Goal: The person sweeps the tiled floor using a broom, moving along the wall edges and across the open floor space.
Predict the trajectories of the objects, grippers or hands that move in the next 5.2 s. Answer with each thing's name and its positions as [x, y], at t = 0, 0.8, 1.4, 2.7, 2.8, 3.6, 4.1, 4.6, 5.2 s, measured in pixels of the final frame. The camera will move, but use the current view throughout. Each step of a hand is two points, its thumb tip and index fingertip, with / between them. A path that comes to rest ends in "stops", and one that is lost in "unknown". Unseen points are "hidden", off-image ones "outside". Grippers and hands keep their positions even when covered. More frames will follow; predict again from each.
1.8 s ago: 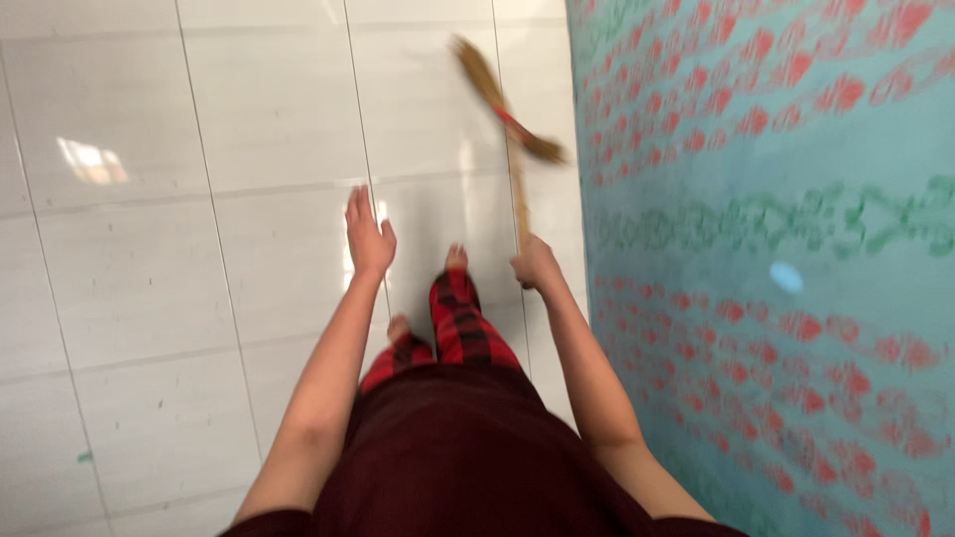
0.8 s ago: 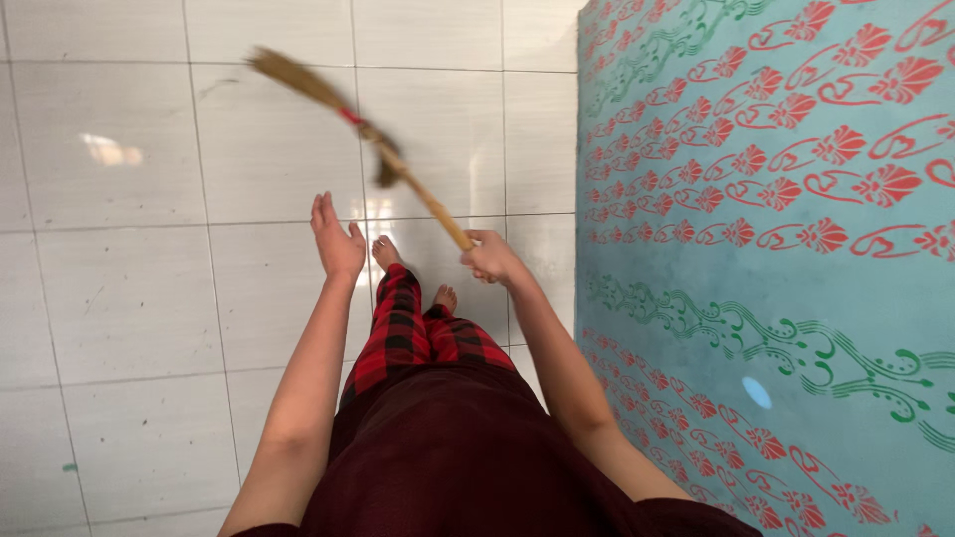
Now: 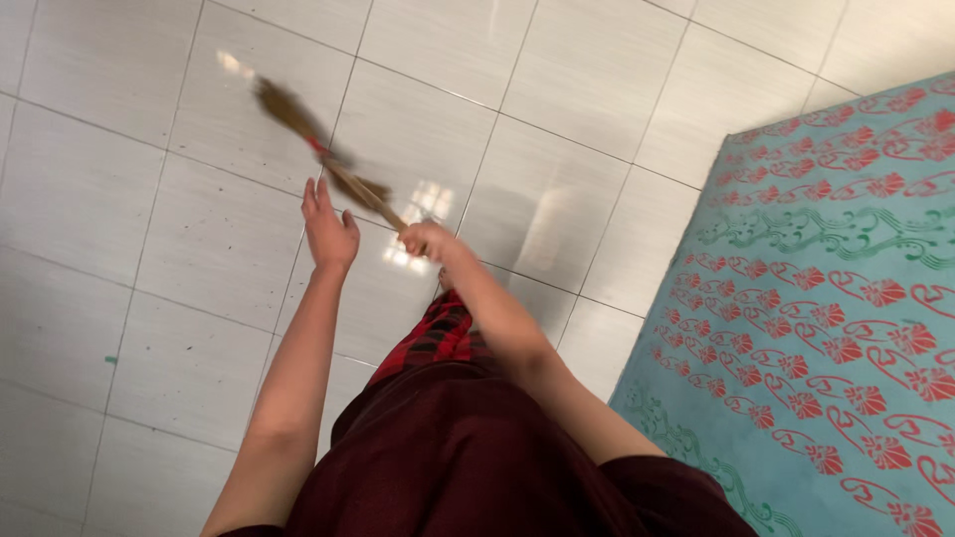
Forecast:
straw broom with bamboo handle: [334, 167] [491, 118] [369, 72] outside outside outside outside outside outside
left hand: [348, 214]/[322, 176] [374, 197]/[343, 168] [396, 181]/[367, 152] [331, 86]/[304, 64] [360, 55]/[335, 28] [382, 29]/[348, 5] outside outside outside
right hand: [397, 239]/[402, 242] [475, 218]/[480, 223] [489, 219]/[492, 210] [425, 79]/[433, 82] [465, 76]/[472, 75] [445, 67]/[452, 66] outside [409, 8]/[410, 10] outside

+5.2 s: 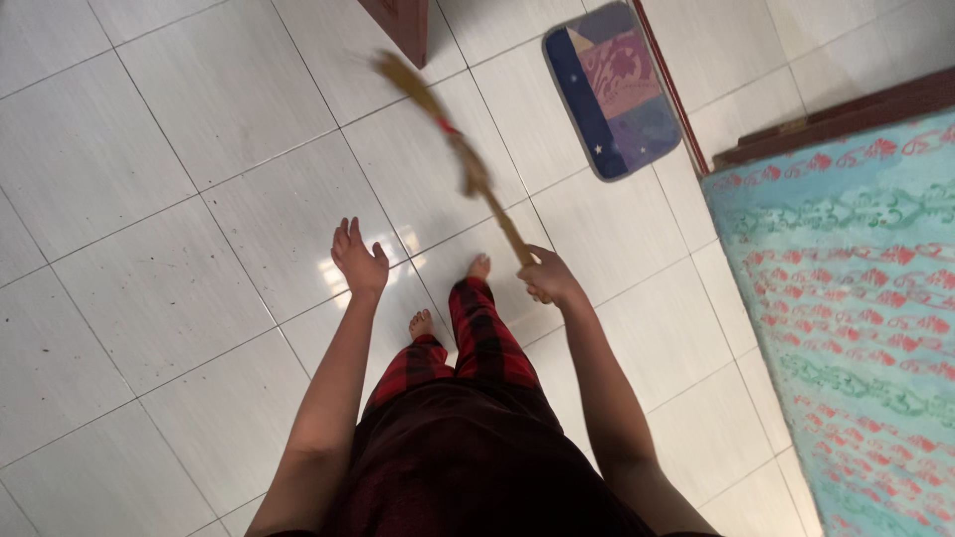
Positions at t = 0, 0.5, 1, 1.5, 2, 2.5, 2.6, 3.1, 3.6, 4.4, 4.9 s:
straw broom with bamboo handle: [464, 152] [433, 165] [446, 107] [560, 31] outside outside outside outside outside outside outside
red-brown paneled wooden door with metal handle: [400, 24] [400, 24] [400, 24] [400, 24] outside outside outside outside outside stops
left hand: [376, 248]/[354, 222] [378, 210]/[349, 188] [400, 142]/[371, 114] [459, 66]/[438, 33] outside outside outside outside [511, 9]/outside [444, 75]/[410, 75] [373, 13]/[337, 11]
right hand: [519, 272]/[520, 257] [449, 250]/[451, 249] [520, 175]/[513, 174] [584, 92]/[586, 97] outside outside outside outside [556, 63]/[556, 57] [495, 6]/[496, 4] outside

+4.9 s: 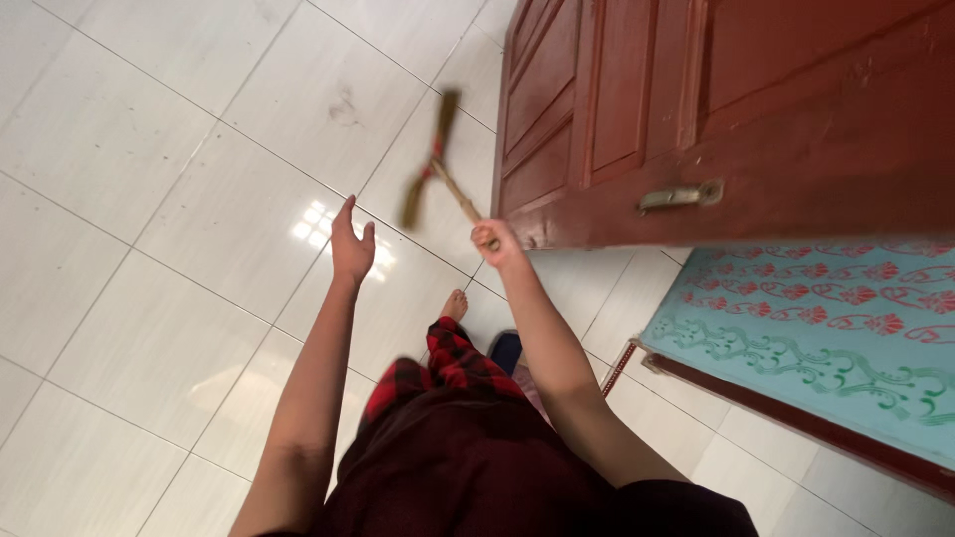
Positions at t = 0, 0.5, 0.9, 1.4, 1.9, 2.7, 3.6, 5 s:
straw broom with bamboo handle: [440, 170] [491, 127] [483, 114] [484, 94] [464, 39] [510, 82] [302, 8] [319, 268]
left hand: [373, 226]/[352, 197] [392, 153]/[376, 124] [397, 120]/[383, 88] [399, 117]/[386, 87] [386, 121]/[372, 95] [394, 115]/[373, 94] [331, 233]/[300, 233] [365, 296]/[333, 309]
right hand: [473, 222]/[482, 224] [482, 164]/[490, 167] [480, 151]/[489, 154] [490, 144]/[497, 149] [490, 124]/[496, 126] [492, 129]/[497, 131] [398, 147]/[408, 145] [452, 238]/[459, 229]

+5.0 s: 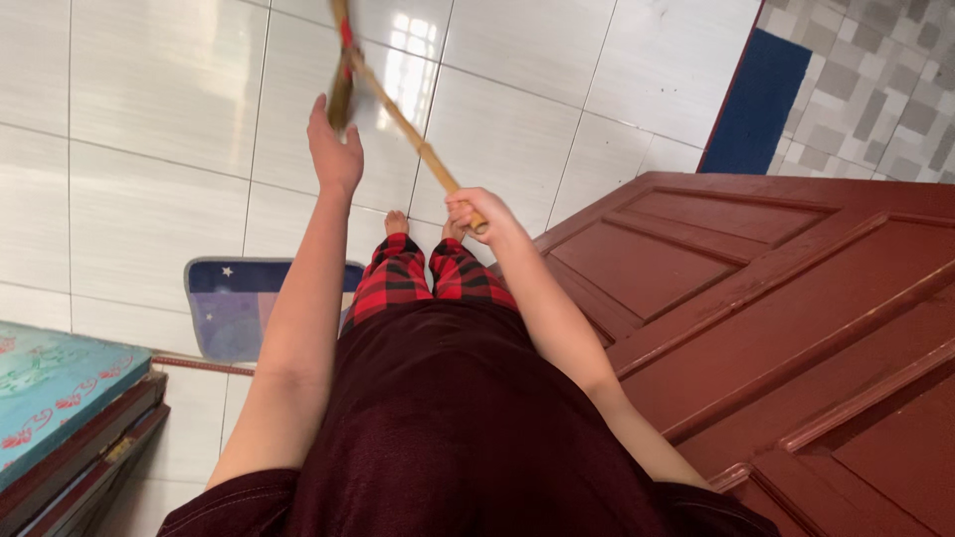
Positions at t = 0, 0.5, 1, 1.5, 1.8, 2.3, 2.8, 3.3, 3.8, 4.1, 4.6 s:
straw broom with bamboo handle: [358, 63] [587, 101] [340, 27] outside outside outside outside outside outside outside outside
left hand: [351, 128]/[320, 97] [355, 149]/[325, 117] [319, 128]/[288, 92] [190, 49]/[141, 12] [199, 6]/outside outside outside outside outside outside outside
right hand: [454, 197]/[466, 199] [538, 200]/[537, 202] [410, 172]/[414, 176] [418, 59]/[413, 59] [413, 58]/[410, 61] outside outside outside outside outside outside

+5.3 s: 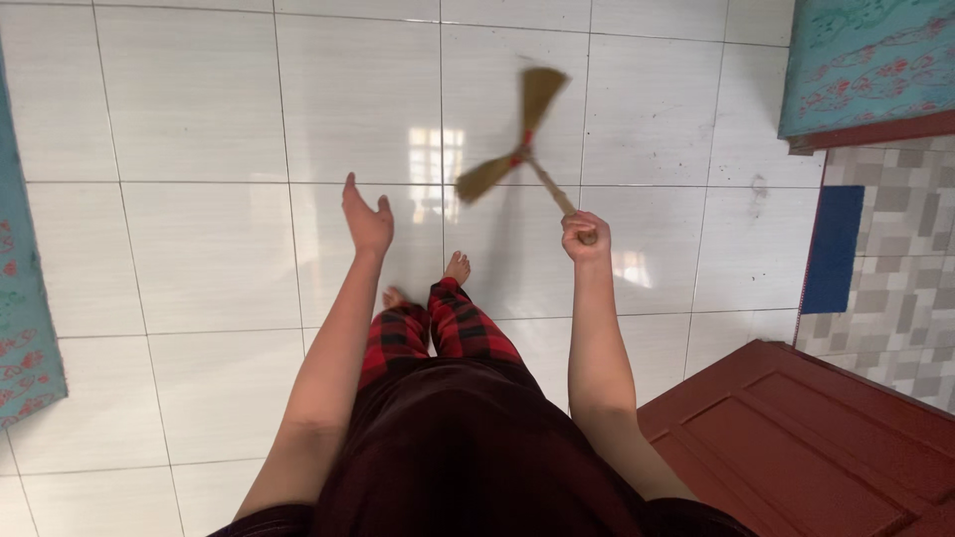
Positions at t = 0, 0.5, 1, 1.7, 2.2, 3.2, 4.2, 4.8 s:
straw broom with bamboo handle: [531, 160] [404, 45] [302, 37] outside outside outside outside outside
left hand: [383, 198]/[348, 174] [317, 139]/[283, 109] [222, 82]/[186, 51] outside outside outside outside outside
right hand: [577, 209]/[577, 211] [435, 185]/[450, 190] [389, 97]/[394, 97] [370, 42]/[385, 53] outside outside outside outside

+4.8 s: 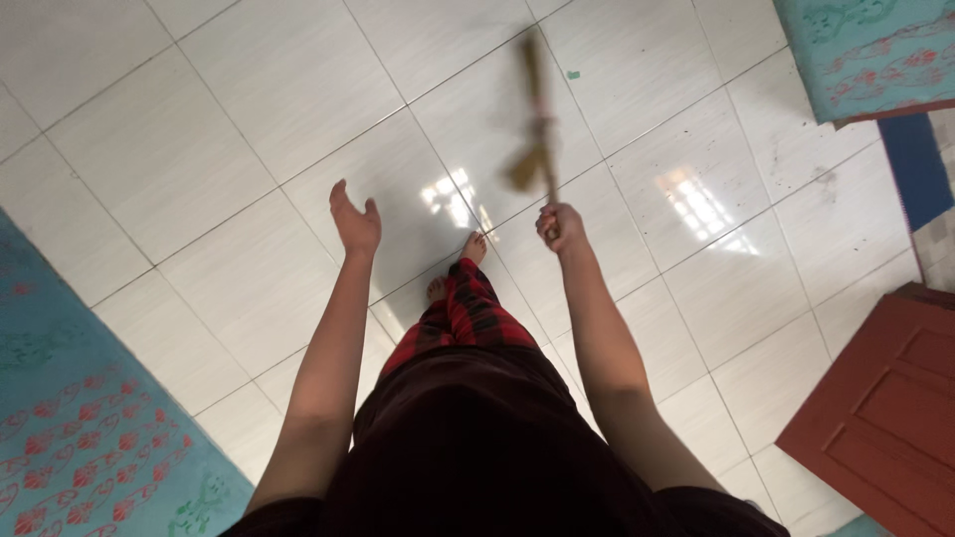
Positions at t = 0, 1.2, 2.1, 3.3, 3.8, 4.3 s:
straw broom with bamboo handle: [543, 142] [620, 82] outside outside outside outside
left hand: [369, 199]/[340, 180] outside outside outside outside outside
right hand: [546, 208]/[549, 211] [626, 126]/[626, 120] outside outside outside outside

